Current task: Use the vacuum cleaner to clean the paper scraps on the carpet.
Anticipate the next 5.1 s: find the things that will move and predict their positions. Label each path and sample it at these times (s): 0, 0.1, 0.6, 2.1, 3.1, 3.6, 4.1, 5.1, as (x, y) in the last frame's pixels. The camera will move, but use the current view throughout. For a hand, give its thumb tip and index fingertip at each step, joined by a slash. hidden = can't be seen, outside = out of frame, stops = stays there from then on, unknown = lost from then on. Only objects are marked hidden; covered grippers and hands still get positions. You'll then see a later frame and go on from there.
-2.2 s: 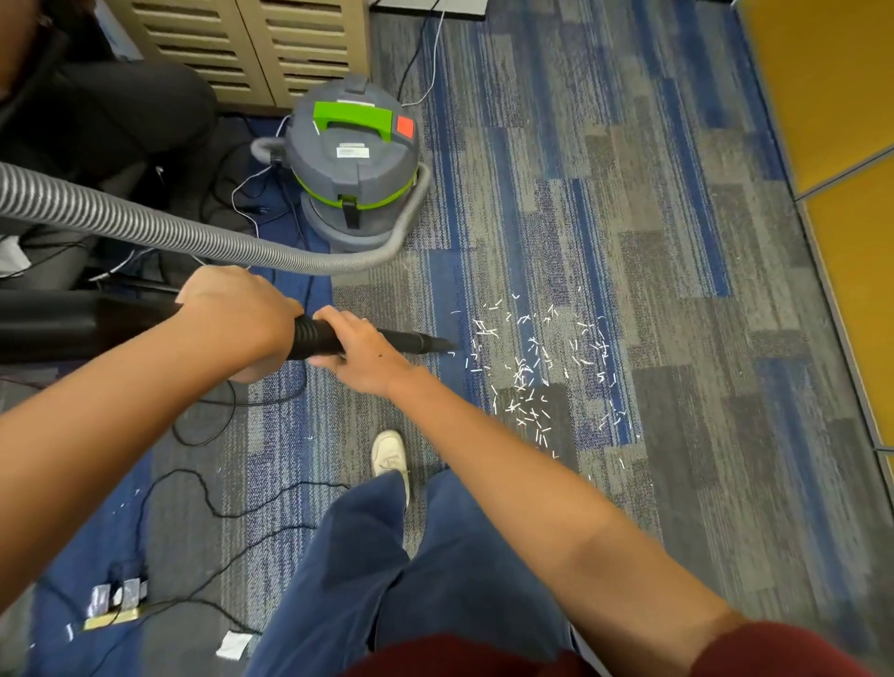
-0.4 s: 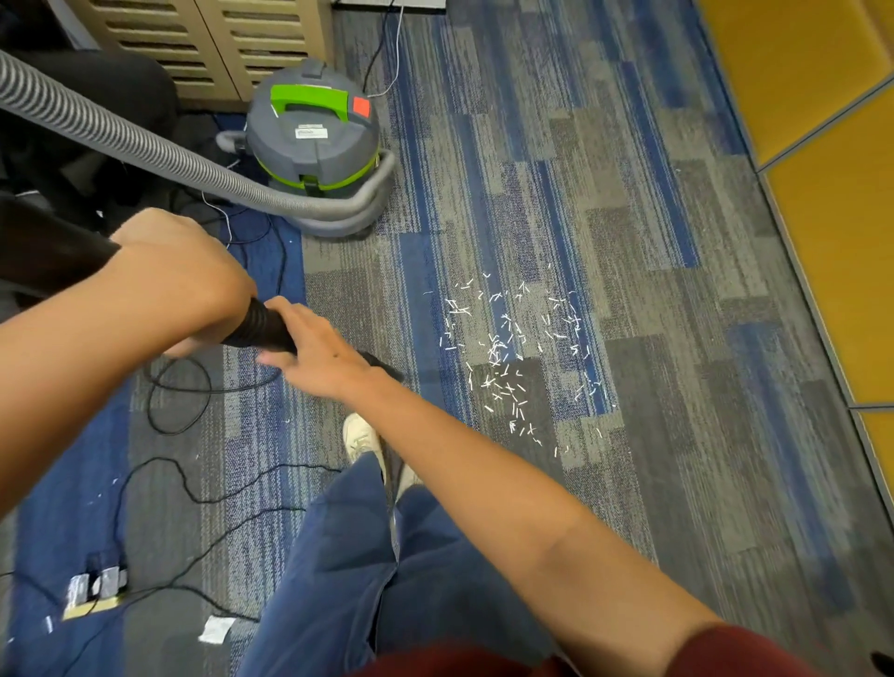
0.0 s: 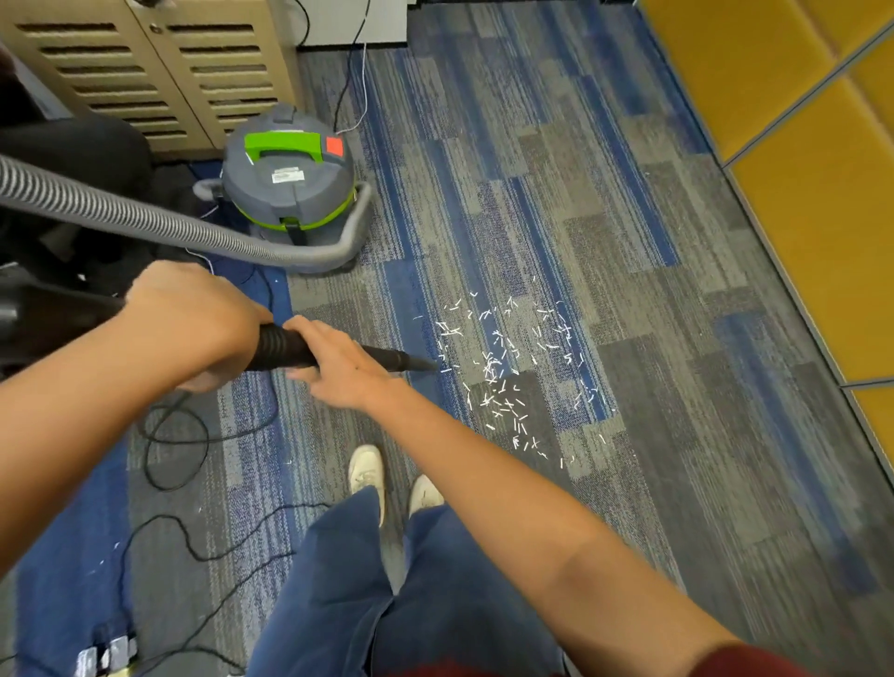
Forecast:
black vacuum wand with grey hose: (277, 346) (273, 333) (263, 327) (256, 327) (249, 289) (284, 293) (287, 314) (255, 336)
left hand: (181, 366)/(247, 333) (176, 358)/(239, 325) (160, 338)/(233, 305) (168, 342)/(225, 309) (178, 297)/(222, 268) (214, 301)/(250, 279) (233, 322)/(263, 292) (159, 353)/(215, 319)
right hand: (294, 372)/(289, 339) (292, 360)/(288, 327) (283, 355)/(278, 323) (284, 354)/(274, 323) (278, 316)/(265, 288) (306, 321)/(295, 292) (308, 337)/(297, 310) (277, 363)/(268, 329)

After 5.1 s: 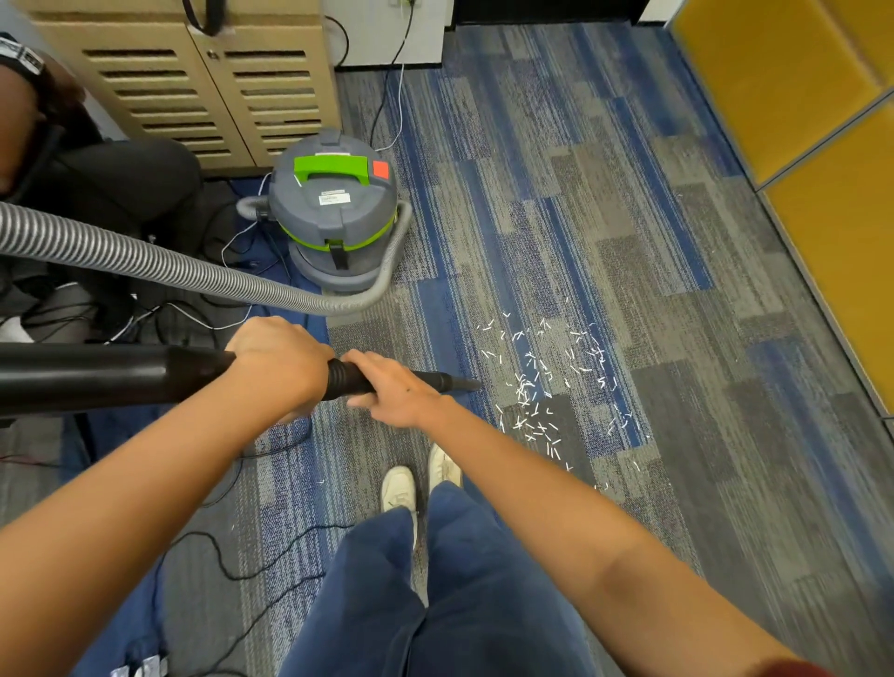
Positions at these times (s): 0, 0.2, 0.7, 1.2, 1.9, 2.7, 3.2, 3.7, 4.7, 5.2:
black vacuum wand with grey hose: (339, 378) (344, 373) (392, 361) (367, 353) (368, 338) (399, 333) (358, 356) (327, 369) (426, 321) (444, 319)
left hand: (264, 405)/(307, 365) (273, 397)/(315, 359) (346, 379)/(373, 343) (334, 362)/(349, 328) (338, 346)/(353, 312) (361, 344)/(376, 316) (325, 364)/(343, 330) (291, 378)/(312, 341) (395, 328)/(402, 308) (415, 331)/(418, 314)
right hand: (354, 403)/(344, 367) (359, 397)/(348, 362) (405, 386)/(393, 355) (380, 375)/(368, 347) (387, 357)/(369, 331) (409, 353)/(393, 326) (380, 371)/(362, 346) (349, 387)/(331, 358) (433, 344)/(422, 320) (451, 342)/(437, 322)

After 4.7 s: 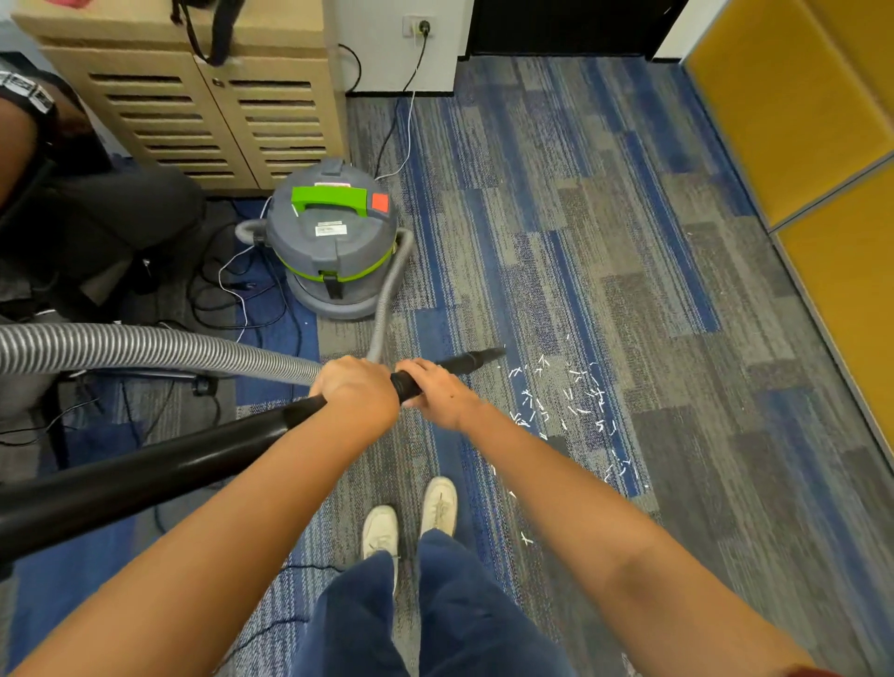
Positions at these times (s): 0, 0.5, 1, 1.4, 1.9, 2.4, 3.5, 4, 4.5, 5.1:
black vacuum wand with grey hose: (402, 387) (422, 384) (398, 419) (401, 412) (449, 398) (482, 379) (461, 404) (493, 416) (535, 379) (564, 391)
left hand: (362, 404)/(374, 377) (384, 407)/(392, 383) (353, 445)/(370, 407) (359, 434)/(373, 400) (415, 417)/(423, 388) (459, 397)/(463, 368) (434, 430)/(444, 388) (477, 440)/(484, 399) (526, 401)/(526, 368) (559, 413)/(554, 382)
right hand: (412, 407)/(401, 379) (431, 405)/(418, 381) (407, 436)/(397, 407) (407, 429)/(397, 400) (451, 417)/(442, 386) (481, 399)/(471, 373) (470, 418)/(455, 397) (496, 429)/(485, 401) (540, 392)/(523, 370) (563, 406)/(546, 385)

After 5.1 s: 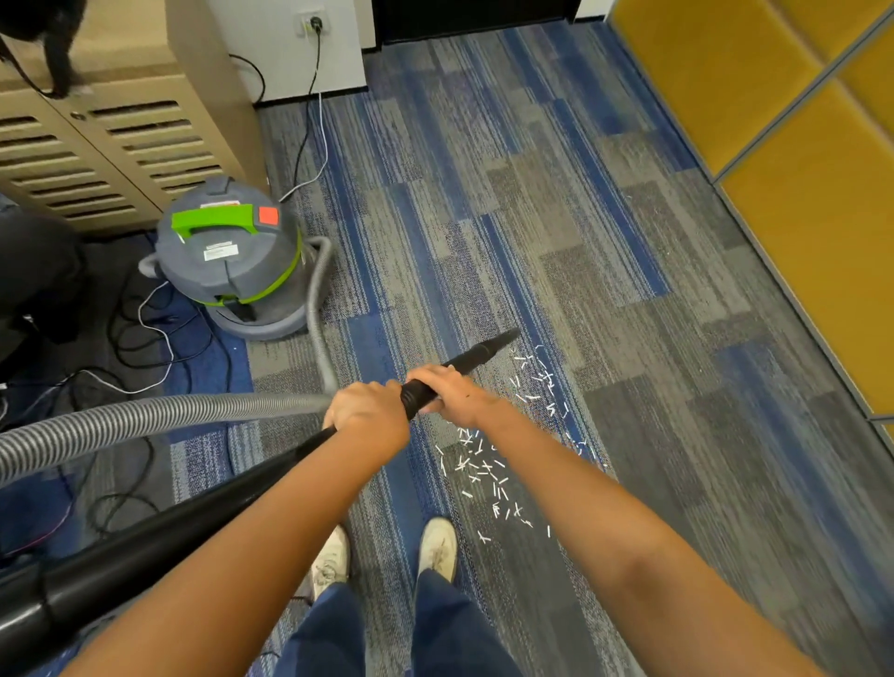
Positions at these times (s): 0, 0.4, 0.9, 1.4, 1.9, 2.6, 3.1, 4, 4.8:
black vacuum wand with grey hose: (412, 398) (428, 473) (409, 462) (423, 501) (408, 497) (467, 463) (457, 527) (388, 535) (388, 566)
left hand: (379, 428)/(384, 393) (393, 529)/(421, 439) (380, 527)/(399, 440) (383, 568)/(409, 476) (361, 580)/(389, 487) (436, 522)/(451, 444) (411, 599)/(439, 511) (328, 614)/(370, 521) (319, 651)/(369, 552)
right hand: (428, 411)/(409, 390) (438, 480)/(432, 458) (416, 461)/(414, 444) (433, 497)/(435, 477) (409, 499)/(413, 467) (469, 462)/(466, 449) (452, 521)/(457, 503) (391, 528)/(398, 502) (390, 558)/(400, 522)

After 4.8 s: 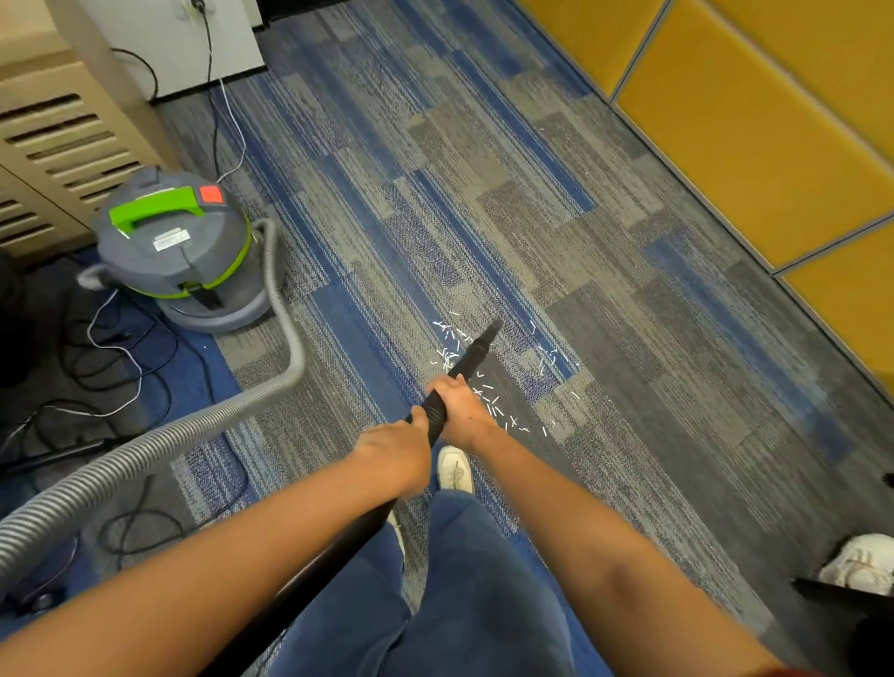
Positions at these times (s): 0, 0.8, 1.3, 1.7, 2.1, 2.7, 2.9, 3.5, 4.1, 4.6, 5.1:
black vacuum wand with grey hose: (432, 416) (475, 388) (494, 435) (498, 449) (511, 442) (559, 473) (545, 465) (496, 492) (482, 484) (532, 514) (500, 507)
left hand: (401, 466)/(416, 395) (454, 426)/(466, 366) (465, 477)/(482, 412) (472, 493)/(491, 428) (487, 484)/(503, 421) (542, 520)/(552, 453) (528, 514)/(539, 449) (474, 550)/(492, 474) (453, 547)/(474, 469) (508, 571)/(528, 497) (468, 566)/(490, 486)
right hand: (428, 424)/(427, 397) (469, 392)/(469, 374) (487, 440)/(489, 420) (492, 453)/(492, 432) (502, 443)/(503, 427) (549, 474)/(547, 453) (533, 463)/(532, 444) (488, 491)/(489, 466) (475, 480)/(476, 453) (521, 513)/(524, 490) (492, 503)/(493, 479)

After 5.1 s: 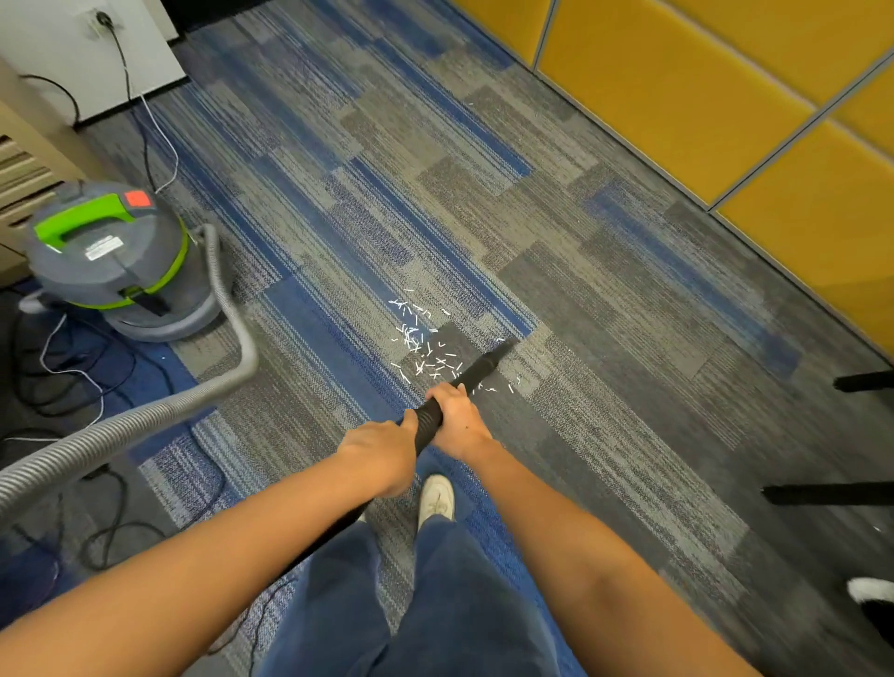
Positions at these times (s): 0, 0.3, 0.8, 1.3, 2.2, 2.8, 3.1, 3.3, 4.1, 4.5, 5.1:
black vacuum wand with grey hose: (425, 422) (384, 430) (393, 464) (341, 480) (236, 469) (234, 502) (255, 523) (261, 532) (199, 562) (196, 551) (362, 513)
left hand: (386, 466)/(406, 398) (346, 480)/(366, 409) (334, 504)/(375, 437) (269, 526)/(316, 456) (163, 527)/(212, 441) (146, 564)/(206, 477) (172, 579)/(234, 493) (178, 597)/(238, 509) (87, 635)/(172, 537) (83, 642)/(159, 540) (296, 574)/(338, 494)
right hand: (425, 426)/(424, 406) (392, 435)/(389, 411) (392, 474)/(401, 443) (347, 487)/(362, 457) (256, 474)/(265, 447) (259, 506)/(268, 476) (283, 523)/(293, 493) (289, 533)/(295, 509) (230, 559)/(244, 524) (227, 545)/(233, 514) (374, 510)/(377, 483)

